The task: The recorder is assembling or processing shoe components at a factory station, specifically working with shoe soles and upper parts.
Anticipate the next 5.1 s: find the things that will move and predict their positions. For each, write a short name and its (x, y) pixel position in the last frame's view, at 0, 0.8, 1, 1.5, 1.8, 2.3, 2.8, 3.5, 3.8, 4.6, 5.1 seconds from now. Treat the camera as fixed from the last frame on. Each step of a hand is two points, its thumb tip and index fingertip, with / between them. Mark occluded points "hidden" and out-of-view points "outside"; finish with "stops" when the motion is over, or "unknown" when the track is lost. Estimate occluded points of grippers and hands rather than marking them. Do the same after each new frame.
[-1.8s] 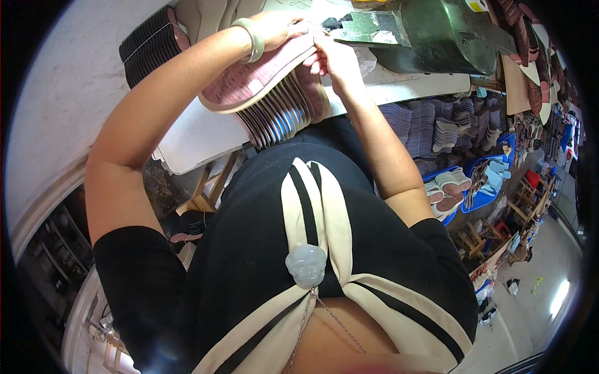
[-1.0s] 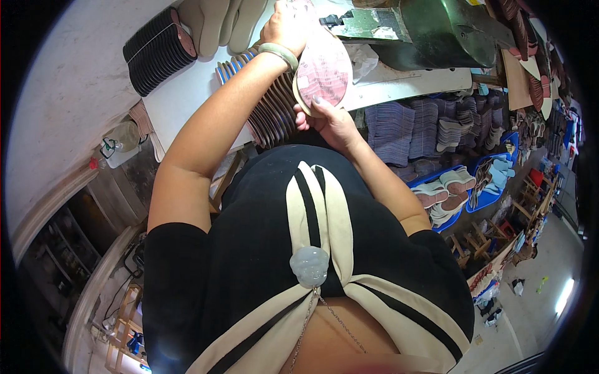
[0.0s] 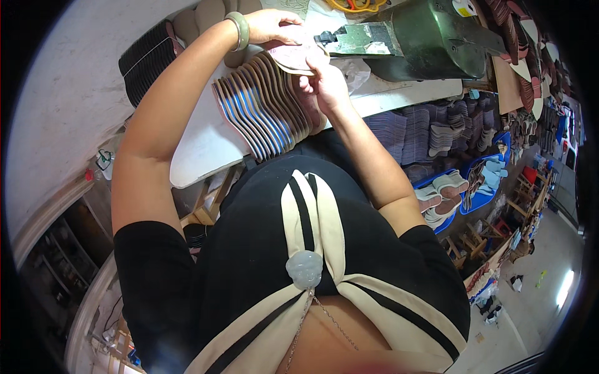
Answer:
pink insole with beige covering: (290, 50) (297, 86) (306, 79) (309, 53) (260, 39) (242, 33) stops
pink insole with beige covering: hidden hidden hidden hidden hidden (238, 116) (271, 105) (292, 57) (309, 54) (276, 53) (276, 98)
left hand: (294, 44)/(302, 26) (304, 55)/(293, 36) (301, 44)/(288, 34) (296, 26)/(269, 16) (234, 50)/(213, 48) (234, 124)/(227, 118) (259, 100)/(268, 95) (283, 50)/(291, 50) (294, 31)/(297, 39) (301, 40)/(306, 33) (302, 47)/(301, 33)
right hand: (309, 60)/(301, 69) (318, 63)/(308, 72) (313, 97)/(302, 85) (335, 81)/(325, 74) (269, 69)/(270, 53) (249, 108)/(246, 91) (289, 108)/(280, 89) (300, 88)/(308, 53) (356, 71)/(341, 66) (312, 49)/(302, 62) (323, 60)/(313, 70)

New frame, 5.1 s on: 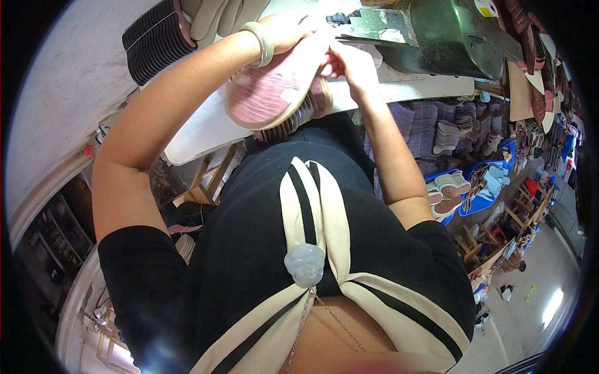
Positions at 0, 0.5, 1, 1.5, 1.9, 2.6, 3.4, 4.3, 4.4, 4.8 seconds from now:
pink insole with beige covering: (281, 79) (327, 68) (313, 38) (303, 34) (295, 32) (314, 61) (248, 4) (235, 7) stops
pink insole with beige covering: hidden hidden hidden hidden hidden hidden (249, 100) (282, 72) (282, 68) (314, 34)
left hand: (313, 30)/(314, 16) (325, 20)/(321, 12) outside (305, 23)/(316, 6) (302, 26)/(310, 12) (312, 29)/(288, 16) (228, 59)/(201, 61) (277, 68)/(282, 61) (280, 60)/(286, 55) (305, 16)/(304, 21)
right hand: (334, 44)/(323, 54) (322, 113)/(311, 109) (313, 74)/(300, 79) (315, 48)/(306, 53) (320, 41)/(310, 50) (314, 81)/(308, 68) (251, 32)/(258, 18) (295, 73)/(301, 60) (287, 88)/(301, 58) (334, 53)/(340, 28)

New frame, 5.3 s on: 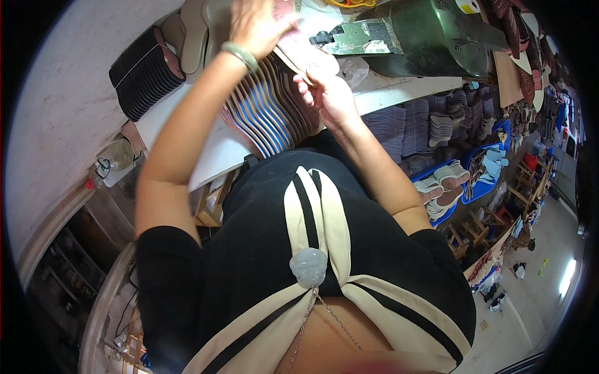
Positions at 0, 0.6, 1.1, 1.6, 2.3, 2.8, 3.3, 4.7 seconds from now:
pink insole with beige covering: (299, 47) (258, 68) (292, 112) (306, 82) (298, 56) (281, 55) (274, 98) (188, 44)
left hand: (304, 12)/outside (287, 45)/(292, 31) (303, 51)/(293, 34) (299, 30)/(290, 27) (300, 9)/outside (279, 45)/(285, 29) (284, 55)/(269, 41) (240, 119)/(216, 118)
right hand: (310, 72)/(299, 74) (309, 57)/(303, 70) (317, 97)/(307, 98) (331, 98)/(315, 89) (303, 77)/(294, 83) (299, 63)/(289, 77) (308, 52)/(297, 64) (227, 104)/(228, 84)

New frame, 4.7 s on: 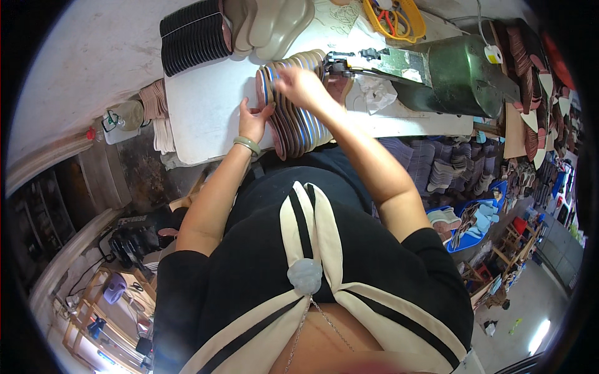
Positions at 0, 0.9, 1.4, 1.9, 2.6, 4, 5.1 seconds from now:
pink insole with beige covering: (291, 28) (291, 28) (291, 28) (302, 19) (284, 87) (298, 140) (250, 88)
pink insole with beige covering: (265, 21) (265, 21) (247, 5) (247, 26) stops
pink insole with beige covering: (268, 108) (306, 100) (308, 106) (300, 102) (304, 109) stops
left hand: (274, 107)/(249, 100) (282, 75)/(285, 73) (256, 26)/(237, 10) (298, 32)/(290, 12) (279, 91)/(285, 63) (293, 131)/(307, 115) (281, 104)/(273, 68)
right hand: (273, 86)/(279, 70) (319, 105)/(316, 103) (321, 125)/(321, 124) (315, 123)/(315, 120) (330, 92)/(334, 80) (348, 117)/(337, 106) (290, 150)/(295, 126)

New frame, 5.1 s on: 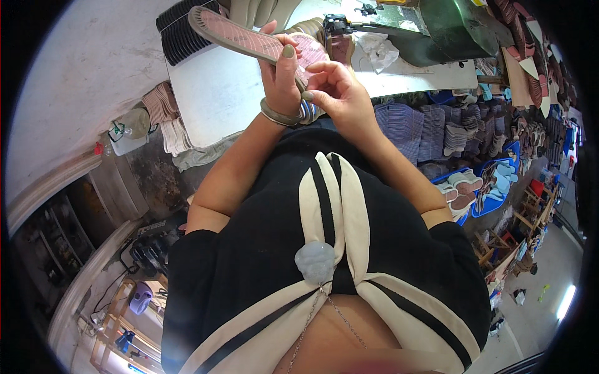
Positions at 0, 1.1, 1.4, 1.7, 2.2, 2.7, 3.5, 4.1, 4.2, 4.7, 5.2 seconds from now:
pink insole with beige covering: (257, 45) (260, 52) (261, 47) (246, 47) (245, 55) (261, 46) (236, 43) (273, 42) (282, 41) (302, 52) (317, 54)
left hand: (290, 51)/(277, 24) (294, 61)/(285, 36) (295, 56)/(283, 31) (282, 50)/(270, 23) (280, 60)/(267, 24) (292, 58)/(286, 26) (264, 49)/(260, 21) (278, 29)/(276, 27) (288, 28)/(285, 30) (321, 38)/(296, 34) (330, 31)/(308, 34)
right hand: (306, 96)/(307, 73) (305, 103)/(306, 69) (305, 97)/(306, 64) (312, 93)/(311, 75) (306, 103)/(306, 99) (313, 102)/(314, 102) (294, 91)/(292, 90) (309, 74)/(303, 69) (309, 80)/(303, 70) (328, 81)/(324, 80) (342, 76)/(337, 69)

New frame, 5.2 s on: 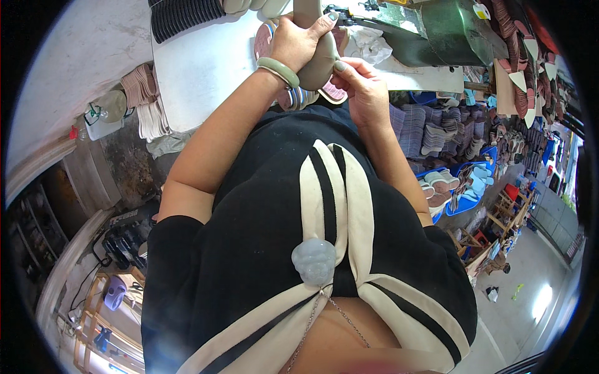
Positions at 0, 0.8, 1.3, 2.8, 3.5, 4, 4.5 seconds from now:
pink insole with beige covering: (315, 42) (310, 36) (316, 39) (330, 80) (311, 30) (312, 30) (326, 33)
left hand: (333, 21)/(307, 22) (330, 18)/(288, 12) (333, 10)/(292, 3) (328, 59)/(328, 42) (319, 89)/(339, 91) (321, 88)/(338, 92) (325, 80)/(336, 78)
right hand: (340, 67)/(335, 59) (329, 65)/(329, 58) (346, 61)/(334, 54) (348, 47)/(340, 46) (366, 76)/(354, 75) (365, 82)/(351, 81) (368, 85)/(357, 93)

